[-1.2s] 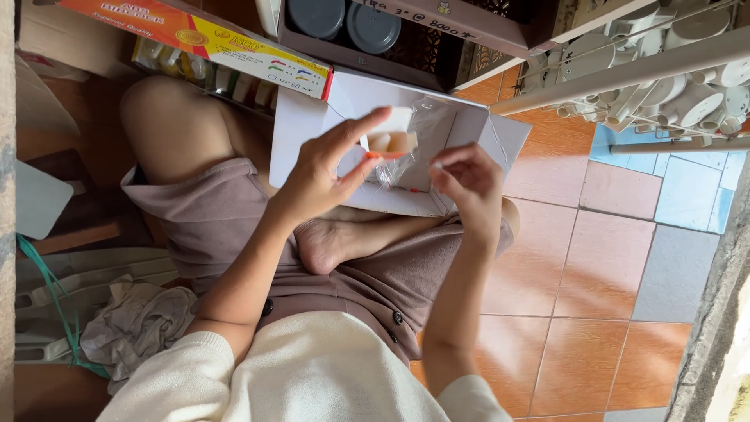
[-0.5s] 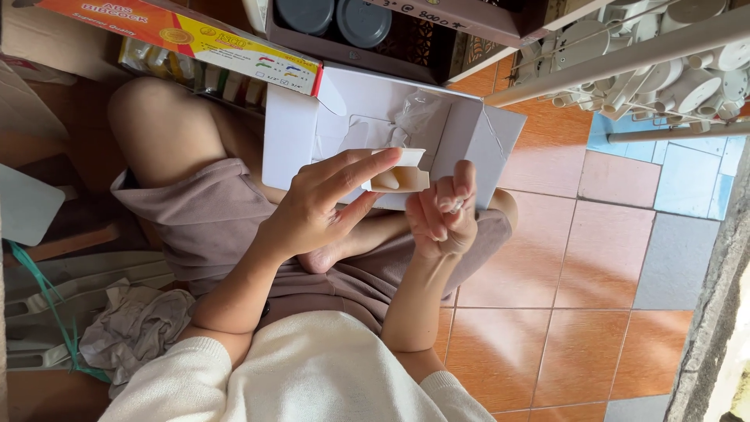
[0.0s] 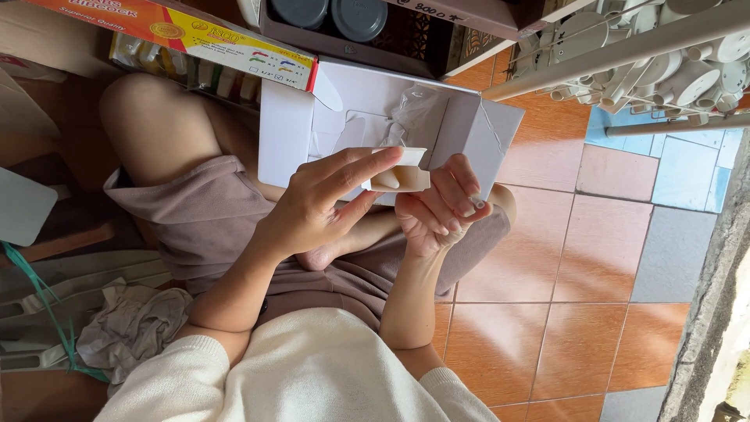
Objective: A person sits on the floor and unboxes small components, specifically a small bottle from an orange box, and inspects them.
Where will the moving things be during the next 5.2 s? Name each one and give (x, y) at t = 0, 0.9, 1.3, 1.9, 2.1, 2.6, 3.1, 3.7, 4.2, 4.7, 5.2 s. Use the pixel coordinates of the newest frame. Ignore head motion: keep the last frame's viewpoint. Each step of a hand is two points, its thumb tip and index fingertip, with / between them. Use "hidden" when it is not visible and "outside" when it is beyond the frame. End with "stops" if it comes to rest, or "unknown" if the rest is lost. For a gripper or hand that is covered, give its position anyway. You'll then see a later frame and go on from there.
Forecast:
small orange and white box: (396, 176) (395, 175) (393, 173) (391, 170) (389, 170) (391, 174) (400, 187) (403, 189) (404, 192) (402, 197) (405, 204)
tiny metal component: (478, 204) (487, 175) (477, 167) (482, 154) (484, 161) (485, 168) (457, 228) hidden hidden hidden hidden
left hand: (379, 189)/(396, 153) (377, 187)/(395, 153) (377, 187)/(396, 150) (373, 184)/(390, 148) (371, 183)/(387, 147) (372, 185)/(389, 151) (388, 192)/(417, 189) (390, 197)/(418, 197) (389, 198)/(420, 193) (384, 204)/(412, 197) (388, 222)/(401, 207)
right hand: (490, 211)/(478, 194) (500, 169)/(481, 182) (489, 170)/(481, 169) (489, 174)/(489, 154) (489, 180)/(493, 158) (490, 185)/(490, 166) (464, 228)/(471, 231) (398, 197)/(410, 195) (395, 196)/(413, 205) (401, 218)/(410, 201) (404, 232)/(434, 206)

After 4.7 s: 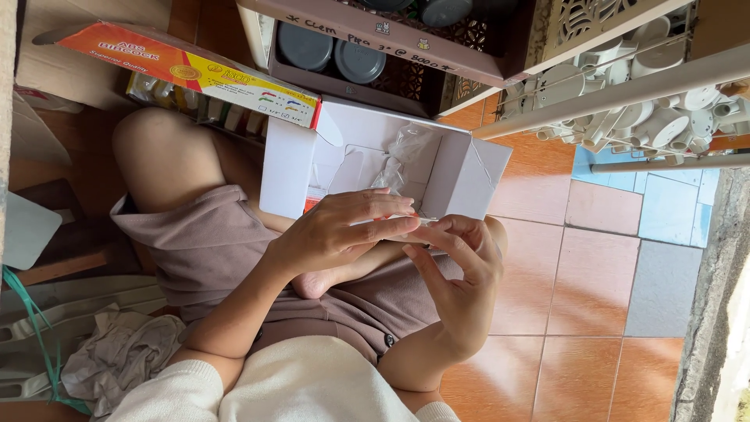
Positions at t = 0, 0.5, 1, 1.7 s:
small orange and white box: (405, 225) (408, 231) (396, 200) (387, 203)
left hand: (388, 231)/(415, 226) (391, 248)/(405, 235) (381, 221)/(369, 174) (376, 208)/(389, 172)
right hand: (404, 245)/(413, 230) (407, 258)/(436, 235) (393, 229)/(428, 205) (382, 212)/(406, 172)

